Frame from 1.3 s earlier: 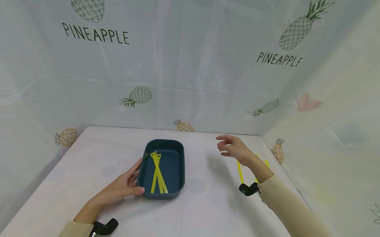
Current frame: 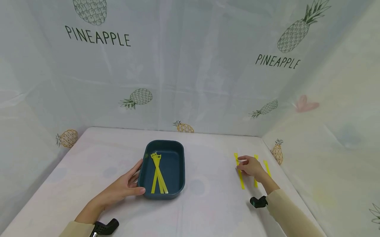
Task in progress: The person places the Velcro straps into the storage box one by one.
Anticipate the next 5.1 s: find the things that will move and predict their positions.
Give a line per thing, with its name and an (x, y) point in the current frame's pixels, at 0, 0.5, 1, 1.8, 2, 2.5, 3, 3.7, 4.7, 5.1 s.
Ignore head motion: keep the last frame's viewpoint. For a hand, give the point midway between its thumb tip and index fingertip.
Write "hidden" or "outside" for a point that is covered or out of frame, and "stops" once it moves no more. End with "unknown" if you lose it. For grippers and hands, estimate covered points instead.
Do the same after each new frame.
yellow Velcro strap: (239, 171) (239, 171) (239, 171) (240, 171) (239, 171) (239, 171) (238, 169) (229, 163) (197, 154) (183, 153)
right hand: (240, 166) (241, 167) (240, 168) (241, 169) (242, 168) (241, 166) (240, 163) (230, 157) (197, 147) (182, 145)

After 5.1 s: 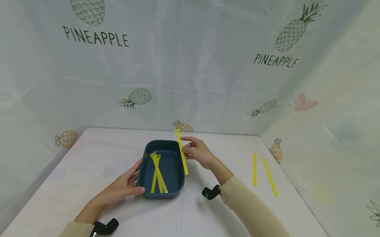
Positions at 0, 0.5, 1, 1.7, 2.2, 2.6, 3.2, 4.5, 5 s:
yellow Velcro strap: (182, 152) (171, 155) (164, 160) (158, 165) (157, 169) (157, 171) stops
right hand: (181, 145) (170, 148) (163, 153) (156, 159) (155, 162) (155, 165) (155, 167) (182, 153) (224, 152)

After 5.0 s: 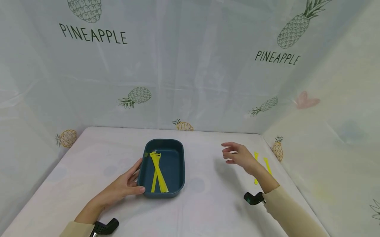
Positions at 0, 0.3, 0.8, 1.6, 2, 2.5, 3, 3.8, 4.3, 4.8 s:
right hand: (225, 151) (246, 157) (258, 164) (259, 166) (260, 167) (258, 168) (258, 168) stops

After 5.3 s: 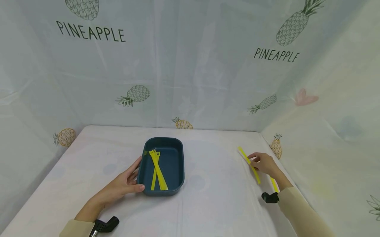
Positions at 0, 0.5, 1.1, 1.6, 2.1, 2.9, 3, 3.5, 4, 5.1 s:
yellow Velcro strap: (251, 165) (230, 155) (193, 147) (171, 150) (160, 158) (157, 167) stops
right hand: (252, 163) (231, 150) (193, 143) (171, 146) (159, 154) (156, 161) (156, 162) (156, 163) (157, 163) (204, 146)

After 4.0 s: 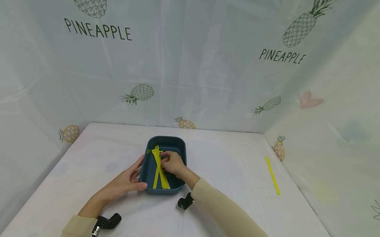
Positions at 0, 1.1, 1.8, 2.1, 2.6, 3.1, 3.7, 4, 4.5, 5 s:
right hand: (160, 162) (207, 146) (255, 155) (264, 160) (275, 169) stops

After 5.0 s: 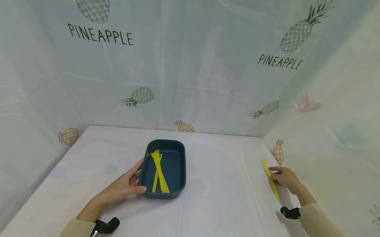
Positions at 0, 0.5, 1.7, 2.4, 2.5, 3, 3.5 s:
yellow Velcro strap: (271, 180) (257, 167) (179, 153) (165, 159) (164, 160) (161, 164) (160, 167)
right hand: (274, 175) (259, 162) (179, 146) (165, 154) (163, 155) (161, 159) (160, 161)

